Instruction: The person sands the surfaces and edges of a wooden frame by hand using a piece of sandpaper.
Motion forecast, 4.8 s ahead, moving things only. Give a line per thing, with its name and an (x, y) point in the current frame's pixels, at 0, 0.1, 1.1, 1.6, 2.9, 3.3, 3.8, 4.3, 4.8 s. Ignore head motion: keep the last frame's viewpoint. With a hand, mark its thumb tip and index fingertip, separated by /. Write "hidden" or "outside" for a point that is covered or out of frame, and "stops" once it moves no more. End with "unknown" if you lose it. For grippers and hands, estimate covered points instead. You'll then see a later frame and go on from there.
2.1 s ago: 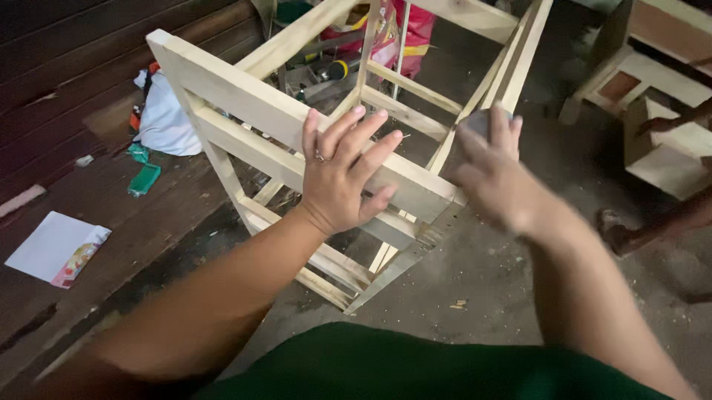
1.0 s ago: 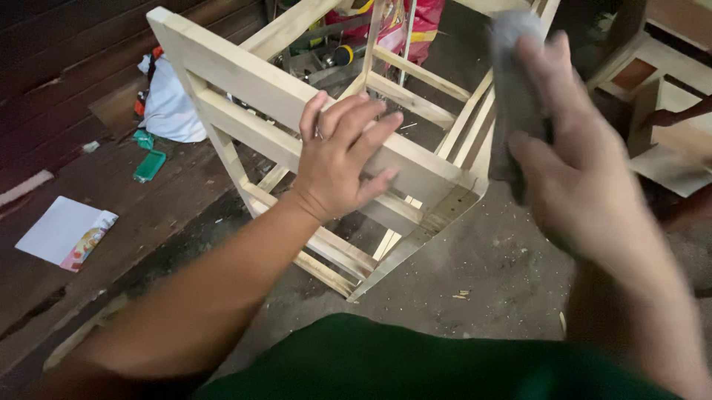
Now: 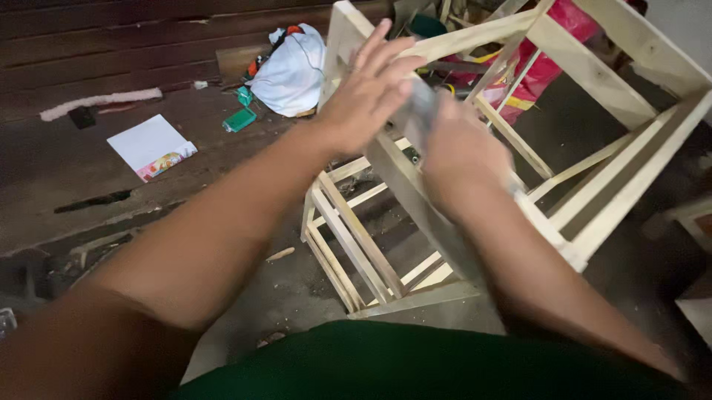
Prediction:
gray piece of sandpaper: (428, 122) (430, 112) (435, 127) (433, 128) (466, 165) (458, 176) (461, 183) (454, 175) (450, 176)
left hand: (408, 89)/(420, 61) (405, 84)/(416, 55) (401, 71)/(406, 65) (401, 71)/(404, 66) (408, 71)/(406, 31) (406, 69)/(405, 29) (403, 75)/(402, 35) (406, 71)/(402, 42) (406, 70)/(403, 41)
right hand: (435, 144)/(451, 98) (431, 135)/(442, 86) (432, 137)/(441, 82) (427, 140)/(438, 84) (449, 194)/(441, 119) (449, 188)/(448, 116) (452, 192)/(461, 122) (447, 196)/(462, 112) (449, 205)/(462, 114)

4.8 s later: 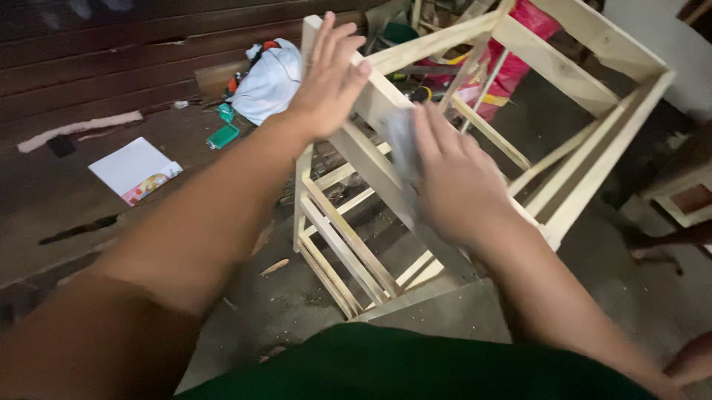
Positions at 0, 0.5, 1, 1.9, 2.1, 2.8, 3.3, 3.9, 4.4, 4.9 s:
gray piece of sandpaper: (416, 156) (407, 142) (405, 116) (636, 115) (665, 100) (606, 107) (550, 98) (569, 96) stops
left hand: (367, 65)/(361, 39) (362, 62)/(360, 40) (368, 72)/(366, 42) (389, 147)/(341, 99) (384, 142)/(370, 100) (339, 115)/(317, 72) (472, 144)/(450, 126) (468, 152)/(455, 130) (479, 147)/(462, 124) (489, 148)/(463, 128)
right hand: (418, 182)/(419, 99) (399, 161)/(406, 88) (408, 153)/(393, 74) (633, 136)/(618, 105) (674, 118)/(657, 68) (592, 128)/(576, 110) (548, 95)/(536, 87) (551, 90)/(544, 76) (547, 93)/(544, 75) (537, 102)/(536, 76)

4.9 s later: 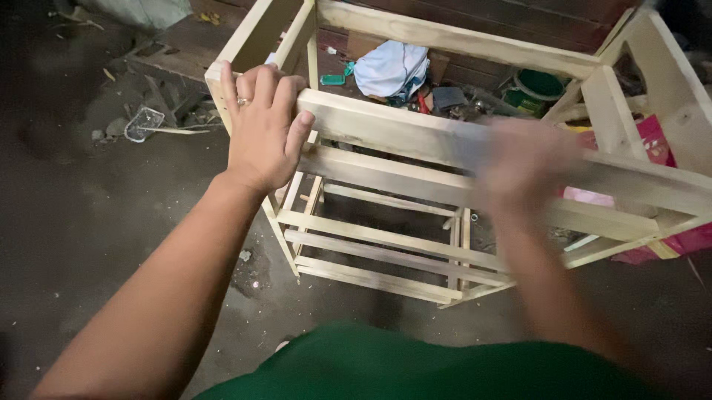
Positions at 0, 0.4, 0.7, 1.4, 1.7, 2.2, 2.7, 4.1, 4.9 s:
gray piece of sandpaper: (487, 149) (402, 128) (446, 135) (391, 115) (305, 112) (311, 116) (300, 105) (408, 132) (501, 154)
left hand: (312, 114)/(303, 84) (314, 117)/(304, 80) (313, 117)/(299, 71) (367, 114)/(347, 50) (360, 123)/(338, 83) (360, 134)/(333, 81) (350, 132)/(307, 76) (471, 163)/(451, 107) (524, 187)/(528, 133)
right hand: (440, 131)/(458, 105) (399, 136)/(419, 102) (431, 131)/(451, 105) (347, 112)/(356, 54) (461, 117)/(471, 97) (469, 116)/(466, 103) (471, 103)/(467, 101) (593, 125)/(574, 122) (585, 145)/(583, 114)

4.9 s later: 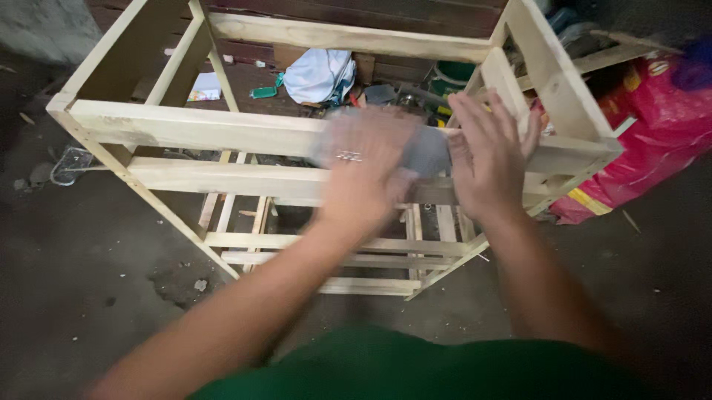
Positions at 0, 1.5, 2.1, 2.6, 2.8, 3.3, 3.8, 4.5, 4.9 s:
gray piece of sandpaper: (384, 144) (233, 124) (148, 114) (147, 102) (321, 125) (322, 130) (340, 135) (363, 142) (361, 138)
left hand: (410, 175)/(404, 121) (291, 152)/(255, 98) (247, 120)/(202, 88) (232, 117)/(201, 83) (357, 157)/(331, 96) (369, 177)/(346, 108) (380, 168)/(355, 101) (222, 112)/(208, 99) (222, 111)/(200, 99)
right hand: (452, 129)/(453, 98) (456, 113)/(446, 100) (448, 109)/(440, 92) (452, 109)/(437, 95) (453, 112)/(439, 96) (449, 111)/(441, 89) (423, 93)/(408, 73) (358, 122)/(366, 116) (312, 129)/(331, 113)

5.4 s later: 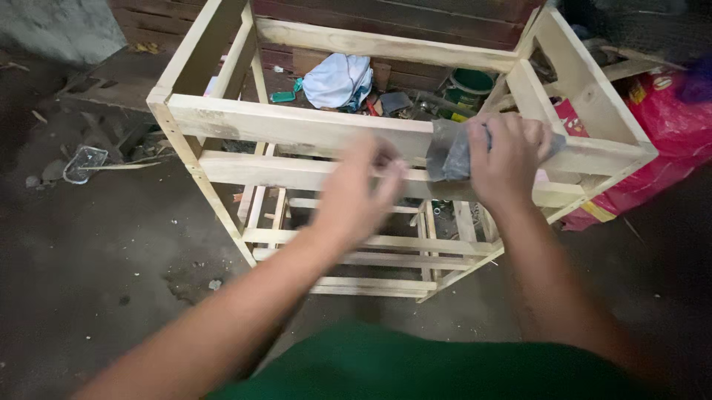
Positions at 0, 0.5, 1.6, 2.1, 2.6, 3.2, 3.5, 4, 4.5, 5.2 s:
gray piece of sandpaper: (478, 149) (477, 120) (519, 155) (535, 159) (385, 133) (283, 80) (270, 71) (266, 74) (281, 84) (280, 74)
left hand: (395, 165)/(382, 152) (443, 136)/(445, 100) (272, 98)/(266, 109) (268, 93)/(261, 108) (267, 101)/(257, 89) (248, 171)/(201, 138) (227, 166)/(189, 145) (228, 171)/(196, 151) (237, 171)/(202, 143) (210, 168)/(176, 146)
right hand: (471, 126)/(476, 125) (463, 128)/(473, 88) (506, 136)/(512, 139) (540, 157)/(555, 154) (334, 131)/(351, 102) (247, 105)/(244, 40) (238, 96)/(245, 25) (228, 101)/(234, 24) (250, 112)/(247, 43) (260, 109)/(268, 29)

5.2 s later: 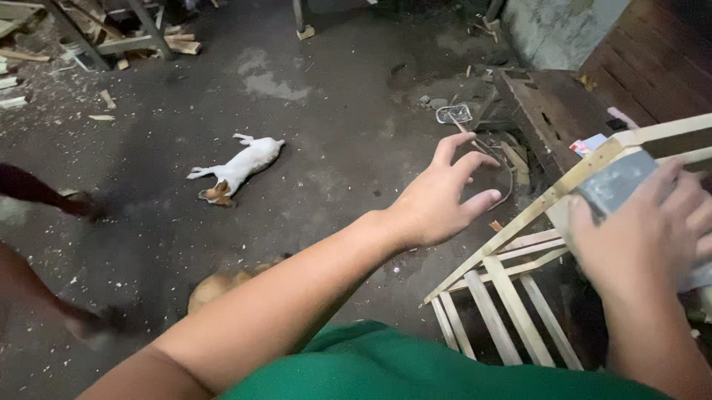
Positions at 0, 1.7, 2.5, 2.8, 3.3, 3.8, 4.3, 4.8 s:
gray piece of sandpaper: (636, 200) (646, 201) (648, 216) (650, 201) (638, 211) (621, 254) (698, 366) outside
left hand: (496, 201)/(496, 168) (483, 196)/(480, 167) (487, 204)/(486, 175) (493, 206)/(490, 175) (489, 207)/(488, 178) (529, 232)/(538, 193) (605, 298)/(643, 237) (621, 295)/(649, 233)
right hand: (576, 203)/(682, 162) (586, 215)/(710, 173) (580, 226)/(692, 172) (568, 196)/(684, 141) (567, 212)/(667, 157) (553, 257)/(642, 201) (624, 322)/outside (597, 314)/(701, 295)

